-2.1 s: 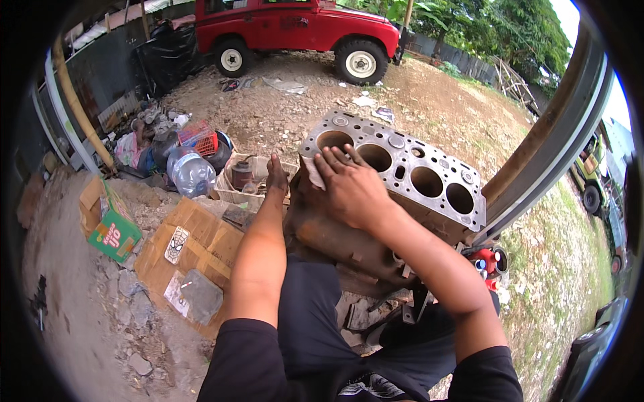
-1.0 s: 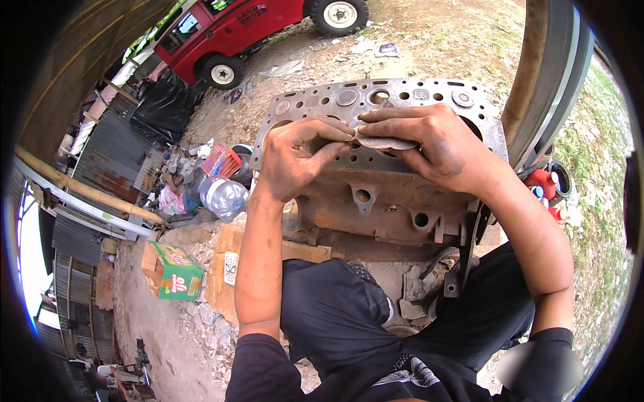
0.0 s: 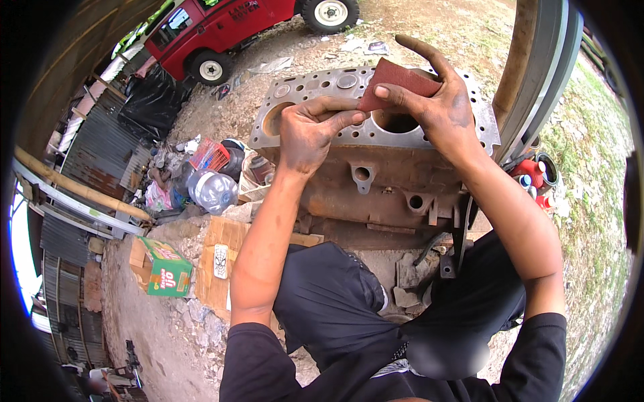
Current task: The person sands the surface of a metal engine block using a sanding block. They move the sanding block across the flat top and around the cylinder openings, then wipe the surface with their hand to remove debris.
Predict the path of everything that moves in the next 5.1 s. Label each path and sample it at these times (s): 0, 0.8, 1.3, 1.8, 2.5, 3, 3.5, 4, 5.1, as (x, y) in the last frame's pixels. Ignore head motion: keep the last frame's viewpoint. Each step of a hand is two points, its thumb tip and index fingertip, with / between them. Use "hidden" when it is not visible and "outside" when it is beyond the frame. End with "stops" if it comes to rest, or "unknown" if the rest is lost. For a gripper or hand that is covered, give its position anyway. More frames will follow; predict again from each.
reddish-brown and grey sandpaper piece: (394, 82) (355, 94) (341, 107) (340, 104) (344, 99) (343, 101) (342, 100) (332, 106) (333, 113)
left hand: (361, 120)/(358, 105) (354, 130)/(345, 116) (347, 133)/(338, 111) (342, 136)/(334, 119) (348, 136)/(332, 125) (339, 144)/(334, 127) (339, 116)/(327, 95) (338, 115)/(322, 111) (340, 128)/(333, 105)
right hand: (376, 95)/(396, 47) (354, 113)/(351, 66) (351, 119)/(331, 81) (347, 125)/(353, 82) (340, 128)/(356, 110) (348, 128)/(357, 109) (351, 124)/(360, 104) (350, 127)/(354, 115) (351, 136)/(356, 122)

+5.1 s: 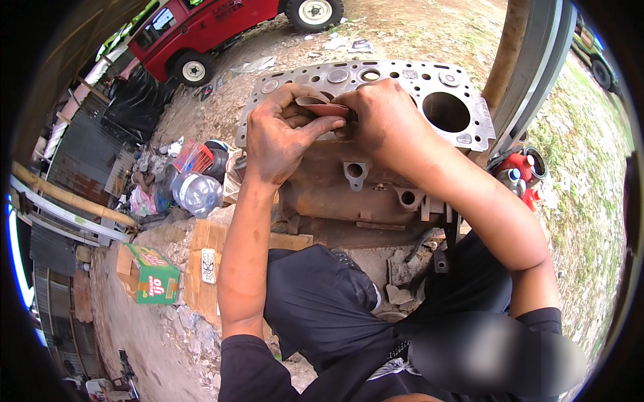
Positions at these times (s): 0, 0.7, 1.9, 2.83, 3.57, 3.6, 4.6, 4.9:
reddish-brown and grey sandpaper piece: (324, 108) (334, 104) (318, 110) (312, 128) (276, 132) (280, 134) (318, 112) (318, 112)
left hand: (332, 123)/(324, 99) (329, 127)/(321, 88) (347, 128)/(331, 107) (347, 131)/(333, 117) (317, 124)/(300, 112) (322, 126)/(305, 114) (341, 130)/(331, 116) (345, 124)/(333, 112)
right hand: (343, 131)/(348, 117) (345, 125)/(332, 96) (378, 102)/(369, 67) (406, 112)/(396, 88) (408, 114)/(396, 95) (408, 114)/(395, 95) (409, 112)/(401, 93) (410, 114)/(402, 95)

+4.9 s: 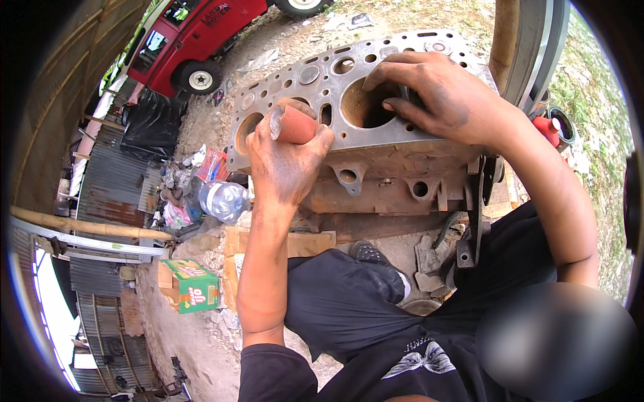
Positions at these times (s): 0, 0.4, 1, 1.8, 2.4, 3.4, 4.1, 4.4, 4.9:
reddish-brown and grey sandpaper piece: (292, 124) (286, 127) (284, 119) (288, 111) (295, 112) (288, 116) (299, 118) (306, 115) (322, 115)
left hand: (324, 129)/(309, 118) (322, 146)/(317, 134) (318, 136)/(310, 139) (325, 131)/(313, 130) (324, 141)/(312, 136) (318, 136)/(276, 87) (306, 139)/(296, 103) (315, 128)/(295, 110) (311, 148)/(300, 104)
right hand: (396, 102)/(381, 82) (392, 102)/(379, 84) (394, 98)/(380, 82) (394, 100)/(381, 86) (395, 99)/(385, 88) (329, 117)/(310, 99) (337, 115)/(322, 100) (326, 142)/(326, 112) (340, 126)/(320, 121)

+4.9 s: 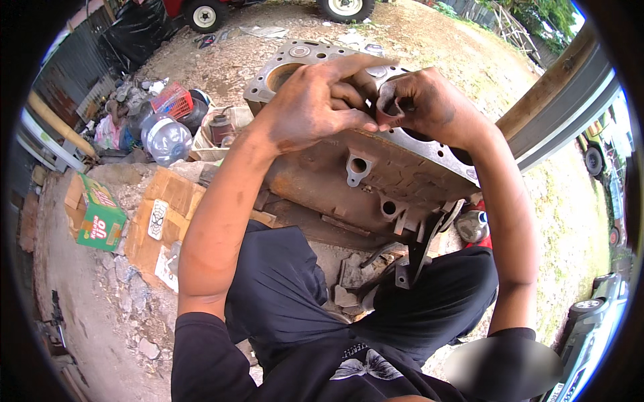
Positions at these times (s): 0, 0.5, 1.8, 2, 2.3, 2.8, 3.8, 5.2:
reddish-brown and grey sandpaper piece: (388, 107) (397, 104) (390, 85) (402, 96) (410, 86) (474, 90) (448, 84) (445, 90)
left hand: (372, 124)/(389, 88) (384, 113)/(388, 91) (375, 92)/(368, 94) (362, 75)/(354, 88) (370, 93)/(356, 97) (332, 105)/(327, 99) (386, 124)/(382, 92) (417, 80)/(418, 83)
right hand: (387, 123)/(374, 109) (371, 119)/(379, 97) (372, 120)/(384, 102) (383, 129)/(385, 114) (390, 114)/(388, 102) (448, 95)/(462, 71) (427, 101)/(461, 51) (439, 109)/(433, 94)

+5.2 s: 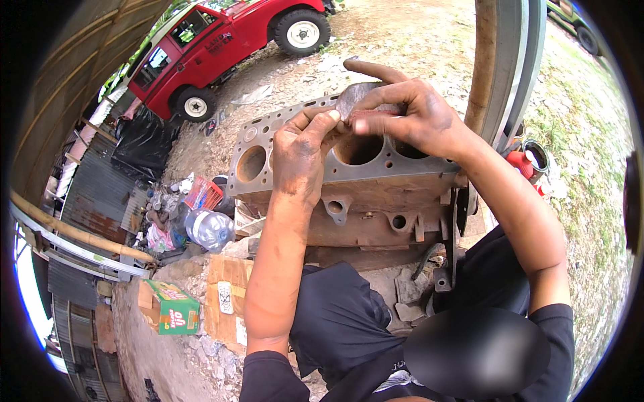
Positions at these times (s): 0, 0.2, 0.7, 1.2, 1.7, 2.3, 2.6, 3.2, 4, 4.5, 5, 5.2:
reddish-brown and grey sandpaper piece: (360, 100) (369, 96) (419, 90) (425, 83) (390, 90) (375, 79) (381, 82) (347, 89) (304, 144) (300, 127) (306, 148) (307, 126)
left hand: (331, 111)/(339, 110) (338, 115)/(347, 111) (315, 144)/(318, 140) (323, 160)/(329, 150) (325, 162)/(332, 152) (275, 148)/(274, 138) (264, 150)/(260, 139) (238, 154)/(239, 147) (238, 159)/(244, 152) (244, 156)/(247, 151) (238, 162)/(244, 157) (238, 158)/(242, 151)
right hand: (359, 127)/(351, 113) (378, 118)/(364, 104) (424, 100)/(418, 91) (433, 111)/(419, 96) (395, 143)/(396, 94) (363, 145)/(380, 84) (364, 121)/(388, 76) (350, 129)/(353, 85) (319, 212)/(320, 141) (313, 193)/(318, 130) (328, 231)/(322, 148) (311, 193)/(321, 122)

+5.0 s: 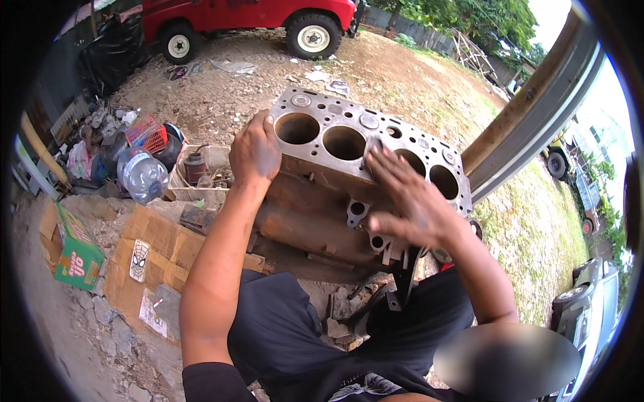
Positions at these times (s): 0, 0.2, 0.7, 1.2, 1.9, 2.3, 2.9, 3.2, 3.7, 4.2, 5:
reddish-brown and grey sandpaper piece: (373, 147) (377, 129) (303, 139) (343, 152) (338, 150) (249, 134) (276, 100) (309, 97) (306, 86) (305, 94) (299, 87)
left hand: (267, 118)/(267, 116) (269, 114)/(269, 109) (242, 106)/(257, 109) (255, 107)/(271, 118) (237, 113)/(267, 120) (207, 120)/(242, 120) (222, 119)/(252, 124) (234, 121)/(249, 126) (266, 102)/(270, 109) (261, 105)/(266, 104) (264, 108)/(275, 126)
right hand: (365, 226)/(375, 153) (358, 187)/(377, 132) (291, 224)/(297, 149) (348, 234)/(345, 166) (355, 223)/(342, 164) (263, 205)/(256, 138) (253, 149)/(276, 98) (285, 135)/(304, 100) (291, 122)/(305, 89) (291, 130)/(300, 95) (294, 129)/(298, 93)

